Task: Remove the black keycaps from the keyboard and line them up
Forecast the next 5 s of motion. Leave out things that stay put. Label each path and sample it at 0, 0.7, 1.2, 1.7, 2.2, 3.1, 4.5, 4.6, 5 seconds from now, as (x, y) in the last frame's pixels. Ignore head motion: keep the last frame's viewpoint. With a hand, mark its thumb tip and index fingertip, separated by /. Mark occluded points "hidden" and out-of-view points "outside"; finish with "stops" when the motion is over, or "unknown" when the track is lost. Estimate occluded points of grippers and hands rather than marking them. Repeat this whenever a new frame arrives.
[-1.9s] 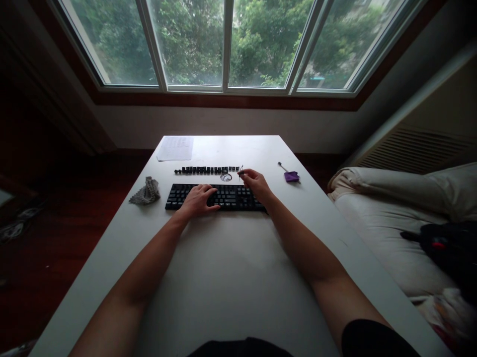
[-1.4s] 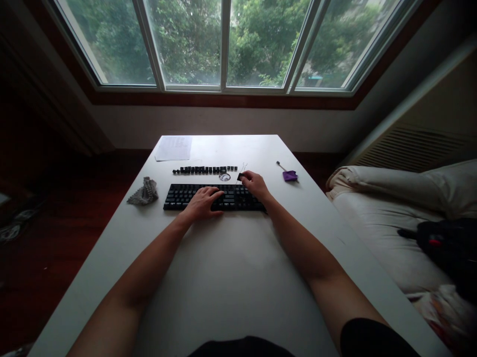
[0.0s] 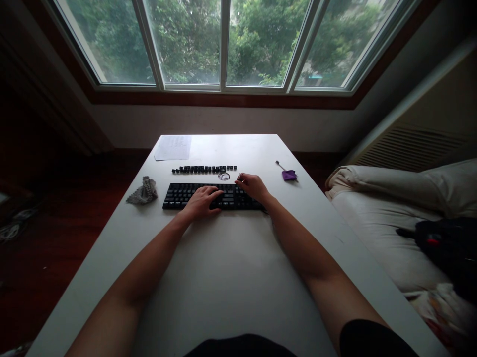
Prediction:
wire keycap puller with black handle: (238, 182) (244, 179) (231, 186) (233, 185) (234, 188) (233, 187) (221, 190) stops
black keycap: (236, 189) (237, 186) (223, 192) (225, 190) (224, 192) (227, 190) (213, 193) stops
left hand: (219, 209)/(224, 193) (220, 208)/(224, 192) (218, 196)/(223, 192) (213, 193)/(217, 190) (214, 197)/(218, 192) (214, 197)/(217, 193) (211, 197)/(213, 194) stops
right hand: (236, 182)/(238, 183) (243, 175)/(246, 177) (228, 188)/(229, 188) (232, 191)/(228, 189) (234, 195)/(227, 191) (233, 192)/(230, 188) (217, 197)/(214, 195) stops

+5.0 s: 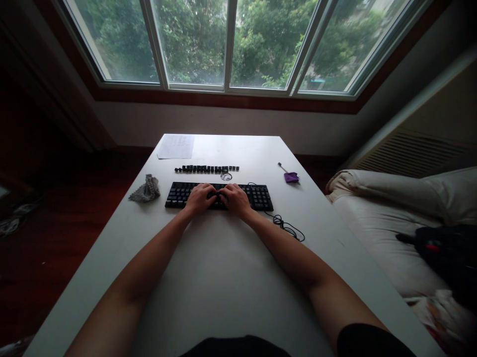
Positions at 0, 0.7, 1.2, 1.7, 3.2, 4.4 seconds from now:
wire keycap puller with black handle: (226, 191) (226, 192) (227, 192) (227, 191) (238, 168) (250, 178)
black keycap: (217, 193) (218, 193) (220, 193) (220, 194) (229, 171) (232, 171)
right hand: (221, 196)/(219, 193) (222, 197)/(219, 193) (223, 197)/(220, 193) (221, 198)/(222, 197) (231, 172)/(231, 170) (250, 176)/(242, 178)

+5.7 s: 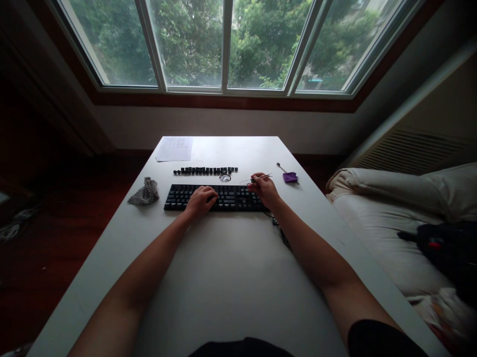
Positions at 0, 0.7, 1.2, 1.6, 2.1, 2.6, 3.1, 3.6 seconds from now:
wire keycap puller with black handle: (255, 178) (252, 178) (248, 179) (249, 179) (246, 181) (249, 184) (252, 180) (233, 191)
black keycap: hidden hidden hidden hidden (243, 191) (243, 190) (244, 188) (225, 195)
left hand: (216, 198)/(219, 199) (216, 198)/(218, 199) (220, 203)/(223, 196) (225, 209)/(227, 195) (225, 209)/(227, 195) (224, 209)/(227, 196) (225, 207)/(226, 195) (223, 201)/(226, 196)
right hand: (253, 177)/(255, 177) (252, 177)/(251, 176) (248, 180)/(248, 176) (250, 181)/(248, 172) (247, 183)/(245, 180) (251, 186)/(250, 184) (251, 183)/(252, 181) (231, 197)/(232, 193)

